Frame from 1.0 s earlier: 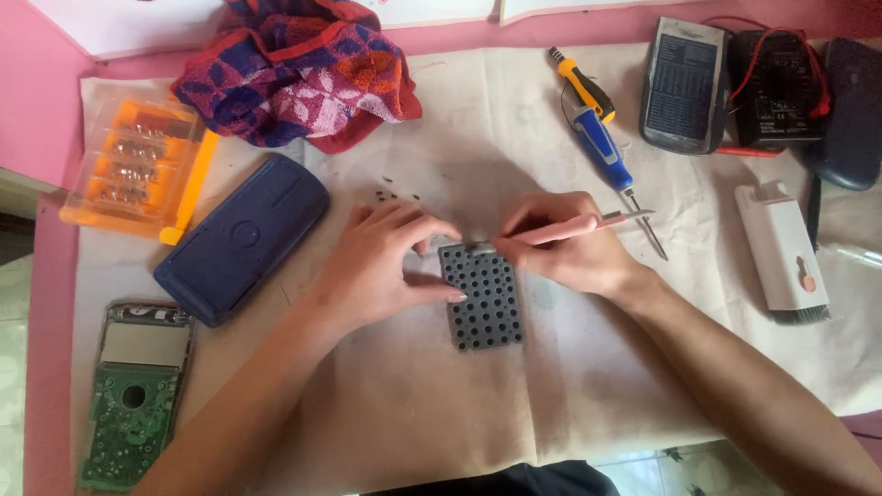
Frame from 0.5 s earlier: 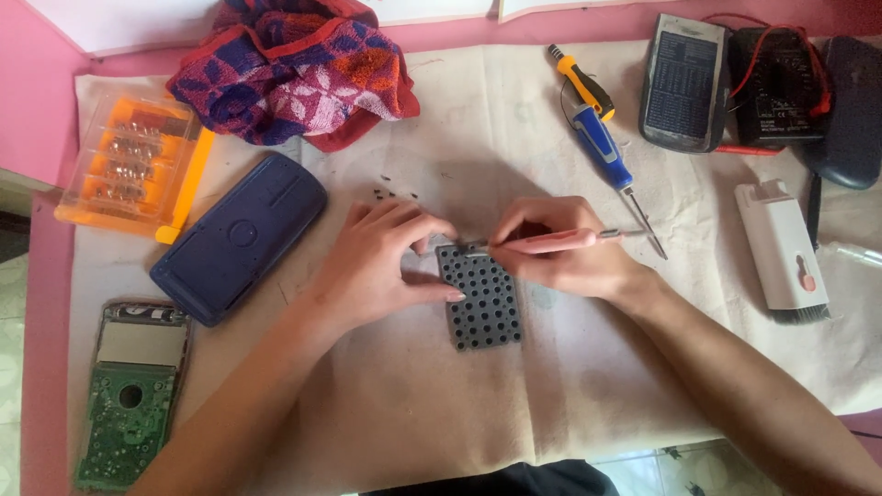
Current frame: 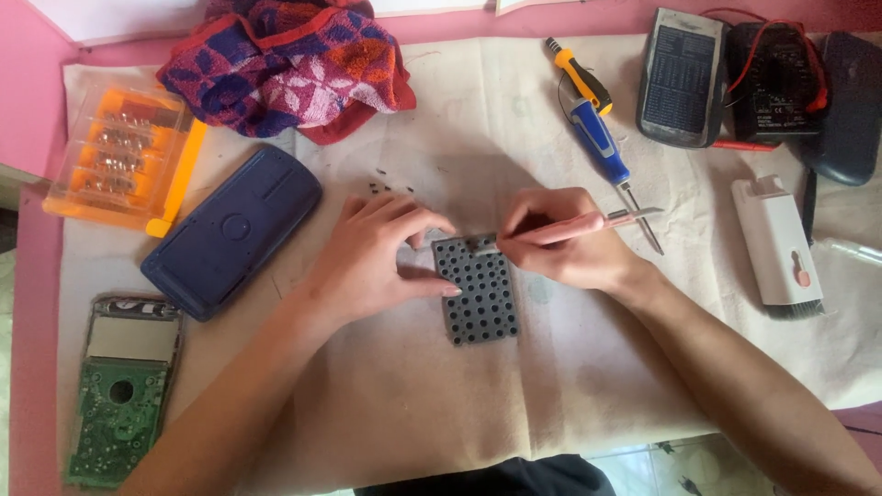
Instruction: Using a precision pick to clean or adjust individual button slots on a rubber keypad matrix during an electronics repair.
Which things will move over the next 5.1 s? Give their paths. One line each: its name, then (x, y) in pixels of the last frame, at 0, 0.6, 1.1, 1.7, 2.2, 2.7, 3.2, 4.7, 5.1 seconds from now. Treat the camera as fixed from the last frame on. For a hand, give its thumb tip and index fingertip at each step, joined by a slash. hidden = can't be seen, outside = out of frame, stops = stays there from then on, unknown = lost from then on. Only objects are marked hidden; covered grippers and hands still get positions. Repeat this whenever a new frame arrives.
pink double-ended precision pick: (568, 229) (573, 226) (571, 226) (559, 231) (564, 233) (570, 226) (565, 226) (575, 221) (582, 215)

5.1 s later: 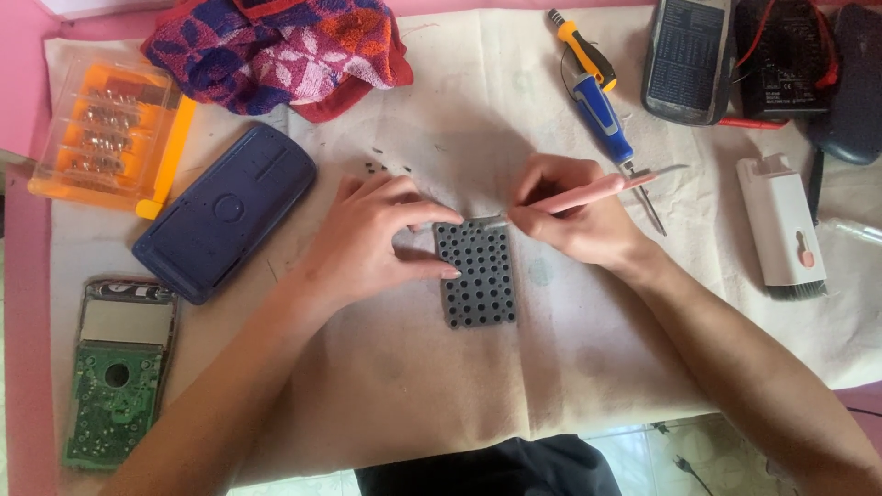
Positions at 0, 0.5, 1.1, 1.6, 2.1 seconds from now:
left hand: (457, 277)/(455, 221) (457, 277)/(454, 223) (508, 337)/(446, 320) (533, 379)/(496, 374) (530, 362)/(486, 353)
right hand: (506, 216)/(512, 213) (506, 202)/(515, 196) (519, 215)/(525, 196) (511, 206)/(528, 210) (519, 205)/(533, 207)

